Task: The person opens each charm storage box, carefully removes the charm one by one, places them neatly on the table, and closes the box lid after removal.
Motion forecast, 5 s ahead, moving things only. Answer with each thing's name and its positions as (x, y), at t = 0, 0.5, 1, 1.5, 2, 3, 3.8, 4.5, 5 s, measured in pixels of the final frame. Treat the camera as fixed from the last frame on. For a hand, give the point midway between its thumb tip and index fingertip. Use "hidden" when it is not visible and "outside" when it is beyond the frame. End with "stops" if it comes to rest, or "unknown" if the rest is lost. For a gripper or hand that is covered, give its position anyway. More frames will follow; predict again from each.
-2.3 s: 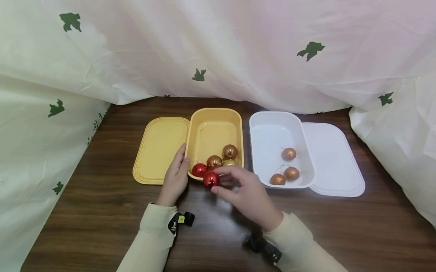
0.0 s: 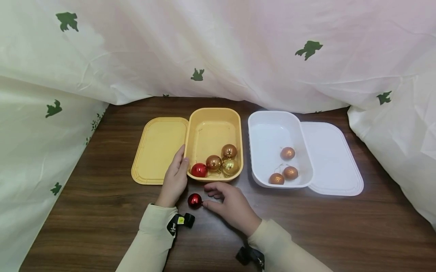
right hand: (205, 198) (208, 198) (210, 191) (207, 175) (199, 167) (195, 167) (196, 167) (199, 161) (202, 168)

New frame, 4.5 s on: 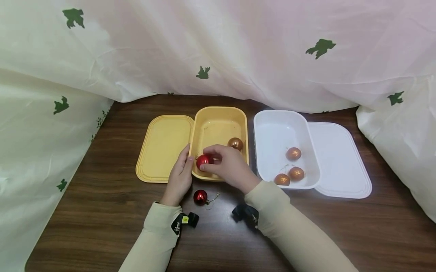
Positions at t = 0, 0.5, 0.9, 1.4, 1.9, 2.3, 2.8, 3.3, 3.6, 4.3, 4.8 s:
larger shiny red ball ornament: (204, 162) (207, 168) (211, 175) (215, 184) (214, 194) (213, 198) stops
right hand: (204, 161) (207, 167) (211, 175) (216, 185) (214, 197) (213, 201) stops

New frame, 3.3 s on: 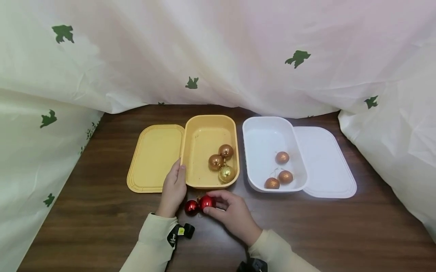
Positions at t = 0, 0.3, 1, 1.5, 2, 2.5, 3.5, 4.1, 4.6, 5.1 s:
shiny bronze ball ornament: (216, 162) (216, 162) (216, 162) (216, 162) (216, 162) (216, 162) (215, 163) (213, 165) (210, 168) (208, 165)
right hand: (206, 205) (206, 206) (207, 206) (209, 206) (214, 202) (217, 186) (210, 162) (212, 162) (211, 170) (207, 165)

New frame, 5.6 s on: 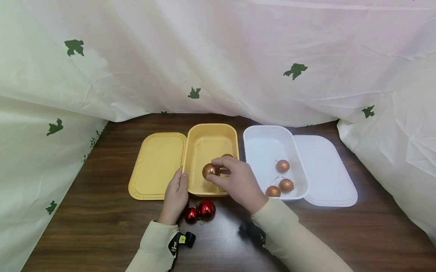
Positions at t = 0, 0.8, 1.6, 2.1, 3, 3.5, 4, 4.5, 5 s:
shiny bronze ball ornament: (211, 172) (217, 184) (223, 198) (225, 205) stops
right hand: (210, 172) (219, 185) (226, 201) (228, 208) (230, 207) (230, 205) (233, 206) (236, 200) (226, 185)

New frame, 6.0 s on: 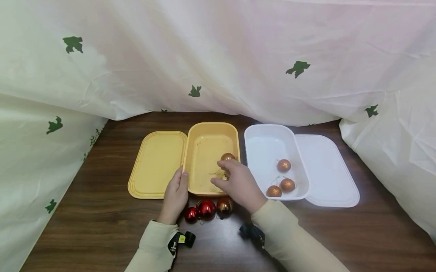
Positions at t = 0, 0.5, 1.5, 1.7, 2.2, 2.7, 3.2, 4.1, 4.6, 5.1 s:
shiny gold ball ornament: (225, 179) (217, 185) (206, 183) (205, 181) (205, 178) (208, 180) (206, 195) (202, 222) (200, 229) (202, 227)
right hand: (217, 173) (214, 178) (206, 182) (206, 180) (208, 179) (212, 183) (209, 199) (204, 227) (202, 234) (204, 232)

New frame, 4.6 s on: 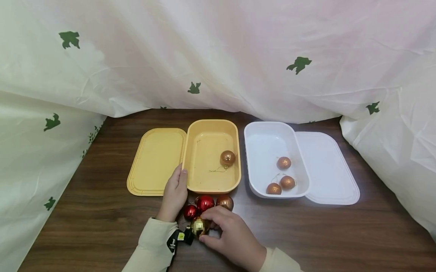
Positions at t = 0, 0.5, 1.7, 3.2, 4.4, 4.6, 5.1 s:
right hand: (202, 232) (203, 230) (217, 194) (218, 159) (226, 157) (226, 161) (228, 166)

